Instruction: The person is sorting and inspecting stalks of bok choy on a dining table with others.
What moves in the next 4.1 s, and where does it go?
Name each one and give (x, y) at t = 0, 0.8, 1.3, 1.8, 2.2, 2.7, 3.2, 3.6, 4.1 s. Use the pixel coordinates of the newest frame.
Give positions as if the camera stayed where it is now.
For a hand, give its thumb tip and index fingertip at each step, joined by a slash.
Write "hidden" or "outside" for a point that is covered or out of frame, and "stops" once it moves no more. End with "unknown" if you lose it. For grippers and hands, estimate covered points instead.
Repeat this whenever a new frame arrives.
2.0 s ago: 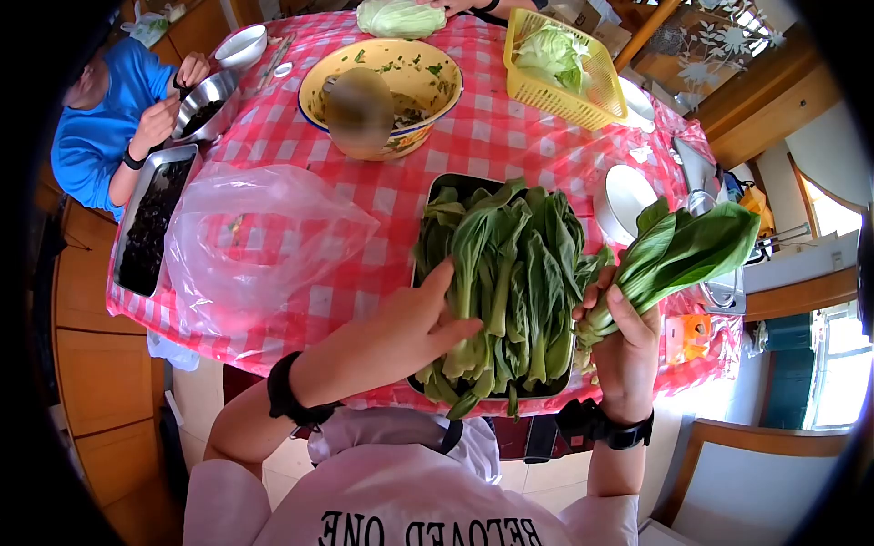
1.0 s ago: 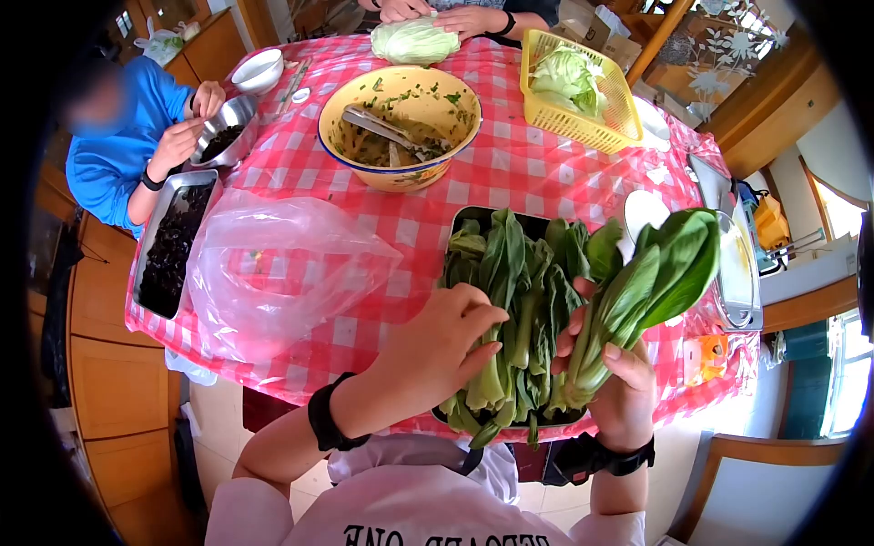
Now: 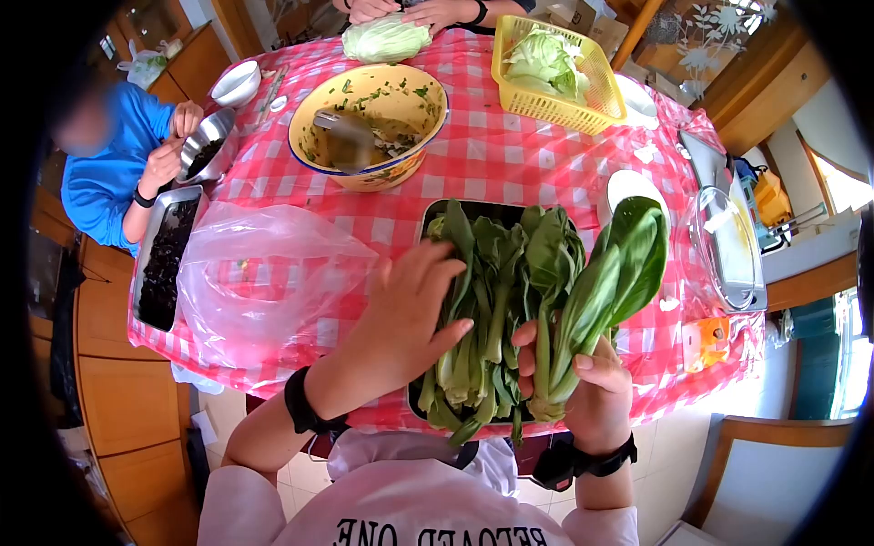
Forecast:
bok choy head: (598, 300) (562, 306) (587, 308) (594, 306) (590, 317) (542, 320) (546, 322) (529, 317) (573, 329)
crinkled bok choy leaf: hidden hidden hidden hidden hidden hidden (457, 294) (433, 292) (408, 335)
left hand: (460, 321)/(457, 263) (462, 355)/(469, 325) (436, 370)/(453, 352) (455, 378)/(471, 365) (457, 377)/(480, 362) (440, 374)/(453, 347) (463, 383)/(460, 362) (457, 410)/(461, 372) (492, 407)/(483, 391)
right hand: (583, 361)/(534, 318) (581, 336)/(541, 297) (605, 337)/(568, 297) (620, 337)/(584, 294) (613, 343)/(571, 309) (544, 355)/(519, 314) (479, 366)/(506, 317) (493, 350)/(482, 329) (542, 347)/(529, 341)

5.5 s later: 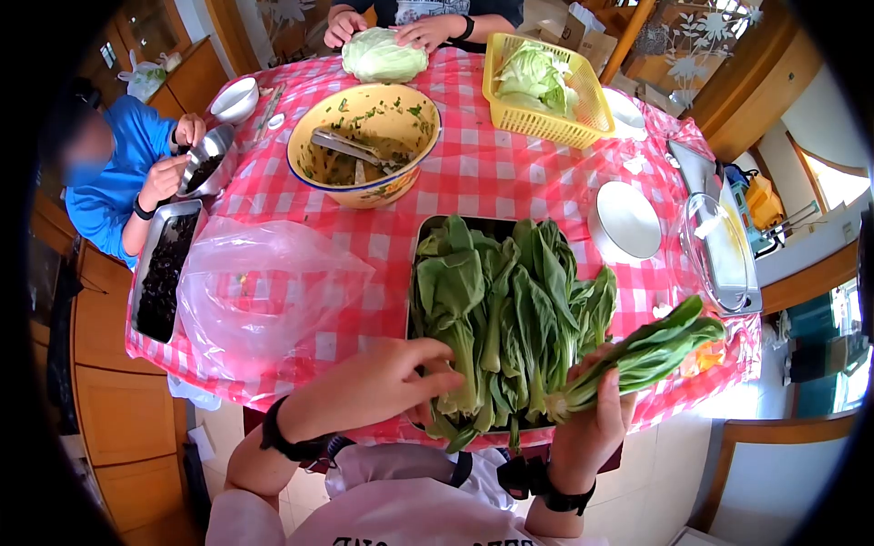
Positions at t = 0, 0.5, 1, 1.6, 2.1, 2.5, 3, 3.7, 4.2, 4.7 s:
bok choy head: (642, 355) (569, 331) (587, 338) (548, 343) (535, 330) (573, 322) (585, 325) (536, 342) (541, 335) (518, 316)
crinkled bok choy leaf: (451, 303) (409, 319) (399, 318) (441, 293) (424, 314) (435, 324) (472, 307) (461, 311) stops
broad bok choy leaf: hidden hidden hidden hidden hidden hidden hidden (502, 285) (457, 300) (424, 288)
left hand: (454, 382)/(448, 373) (438, 380)/(450, 359) (411, 385)/(435, 379) (445, 364)/(473, 347) (460, 384)/(480, 368) (418, 342)/(439, 327) (437, 363)/(481, 344) (491, 393)/(487, 369) (482, 421)/(480, 397) (483, 404)/(480, 381)
right hand: (616, 371)/(619, 339) (564, 379)/(533, 328) (582, 377)/(556, 320) (567, 365)/(528, 339) (569, 361)/(527, 333) (586, 373)/(562, 339) (601, 375)/(575, 340) (519, 376)/(525, 332) (523, 371)/(530, 330) (497, 376)/(514, 323)

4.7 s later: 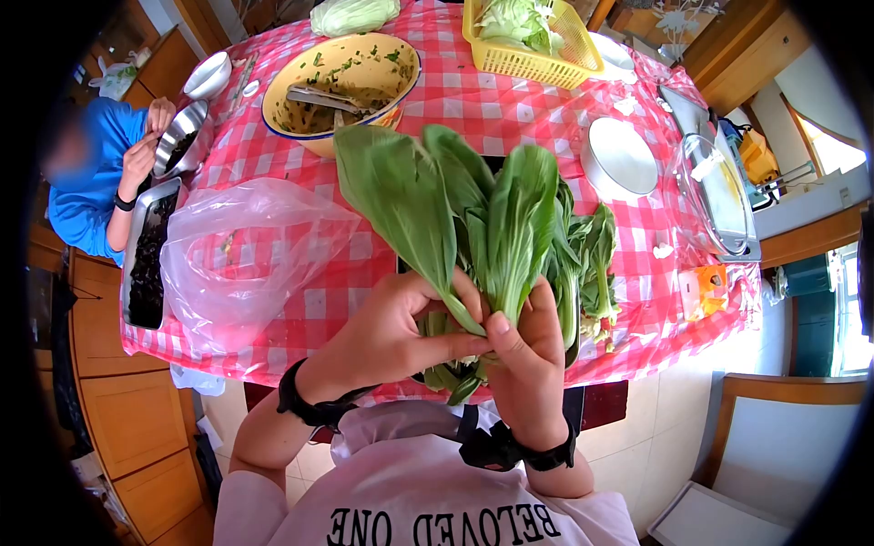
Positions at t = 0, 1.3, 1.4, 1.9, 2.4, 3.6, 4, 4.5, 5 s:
bok choy head: (516, 243) (641, 254) (625, 253) (588, 254) (487, 254) (545, 254) (668, 284) (675, 299) (654, 303)
broad bok choy leaf: (410, 218) (502, 237) (513, 236) (517, 223) hidden hidden (515, 226) stops
narrow bok choy leaf: hidden hidden hidden hidden (475, 178) (469, 257) (328, 219) (438, 231) (598, 265)
left hand: (484, 345)/(479, 318) (471, 305)/(455, 303) (452, 297)/(430, 294) (485, 333)/(512, 296) (475, 339)/(466, 302) (490, 354)/(489, 324) (416, 346)/(412, 322) (473, 382)/(484, 357) (575, 380)/(547, 362)
right hand: (498, 311)/(512, 253) (595, 312)/(633, 273) (579, 310)/(619, 269) (589, 304)/(575, 263) (507, 322)/(491, 270) (531, 290)/(519, 287) (662, 287)/(647, 280) (627, 329)/(629, 307) (578, 339)/(604, 314)

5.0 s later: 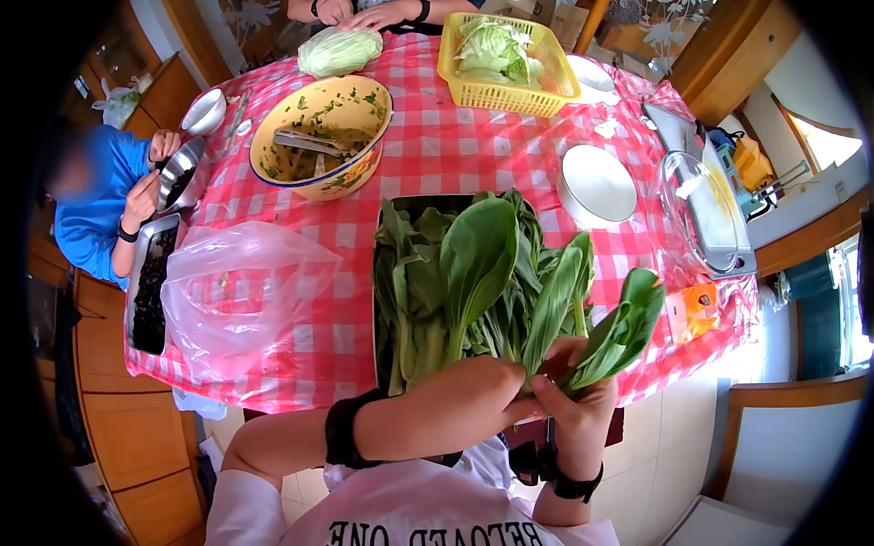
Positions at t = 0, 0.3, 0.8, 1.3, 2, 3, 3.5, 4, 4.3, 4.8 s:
bok choy head: (615, 339) (631, 315) (540, 311) (598, 337) (481, 356) (369, 370) (341, 381) (333, 387) (322, 359) (324, 377)
narrow bok choy leaf: (557, 303) (581, 297) (536, 275) (531, 298) stops
left hand: (536, 414)/(511, 397) (474, 394)/(479, 366) (427, 365)/(445, 351) (446, 375)/(470, 338) (409, 403)/(403, 357) (340, 391)/(320, 367) (349, 386)/(328, 346) (327, 364)/(316, 355) (332, 366)/(318, 352) (333, 375)/(309, 361)
right hand: (535, 376)/(562, 352) (553, 358)/(578, 330) (522, 346)/(543, 315) (589, 346)/(549, 344) (406, 380)/(428, 341) (382, 409)/(373, 364) (342, 400)/(342, 367) (319, 403)/(330, 384) (319, 398)/(322, 388) (304, 409)/(323, 391)

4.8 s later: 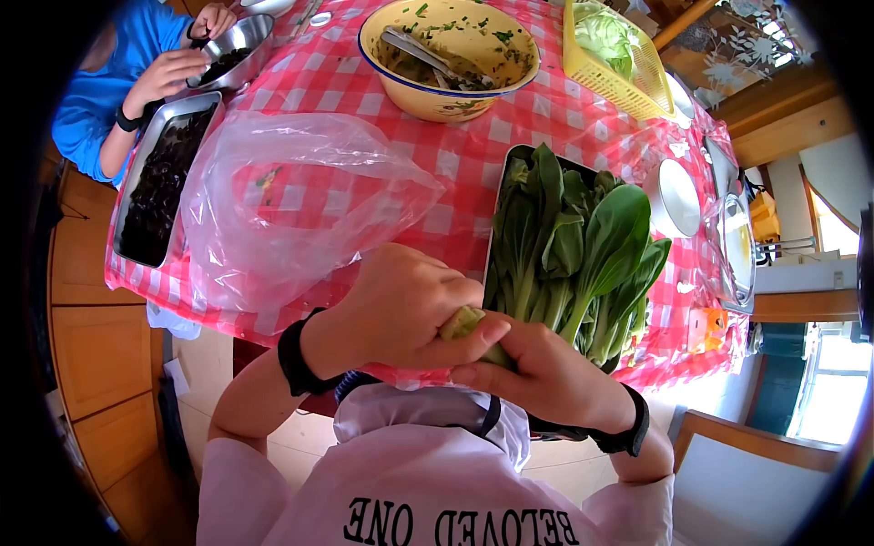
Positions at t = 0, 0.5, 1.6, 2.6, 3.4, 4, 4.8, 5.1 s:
bok choy head: (475, 332) (475, 327) (465, 365) (462, 345) (461, 362) (478, 339) (478, 331) (476, 320)
left hand: (490, 330)/(444, 308) (490, 306)/(441, 326) (491, 370)/(449, 345) (502, 350)/(452, 353) (498, 359)/(436, 348) (511, 316)/(450, 346) (501, 344)/(461, 322) (510, 345)/(455, 317)
right hand: (456, 373)/(461, 348) (458, 353)/(457, 356) (472, 403)/(481, 385) (472, 392)/(471, 373) (469, 387)/(484, 363) (462, 367)/(480, 337) (477, 370)/(463, 364) (479, 366)/(472, 346)

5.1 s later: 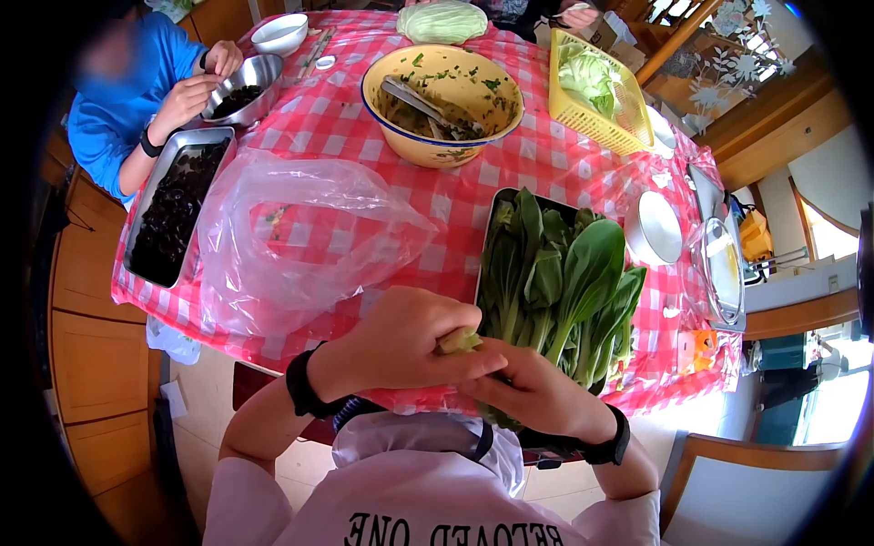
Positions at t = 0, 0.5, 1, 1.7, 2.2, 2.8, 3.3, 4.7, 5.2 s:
bok choy head: (463, 343) (455, 362) (478, 330) (475, 337) (469, 349) (472, 343) (471, 340) (523, 358) (647, 368)
left hand: (492, 363)/(445, 341) (485, 383)/(444, 351) (512, 358)/(461, 330) (500, 337)/(456, 336) (494, 322)/(452, 344) (487, 302)/(452, 340) (481, 283)/(468, 339) (477, 268)/(501, 336) (495, 315)/(504, 365)
right hand: (466, 381)/(460, 366) (468, 393)/(474, 373) (480, 365)/(492, 344) (473, 367)/(487, 350) (455, 371)/(469, 345) (450, 356)/(466, 339) (450, 353)/(465, 338) (490, 358)/(502, 306) (600, 363)/(630, 323)

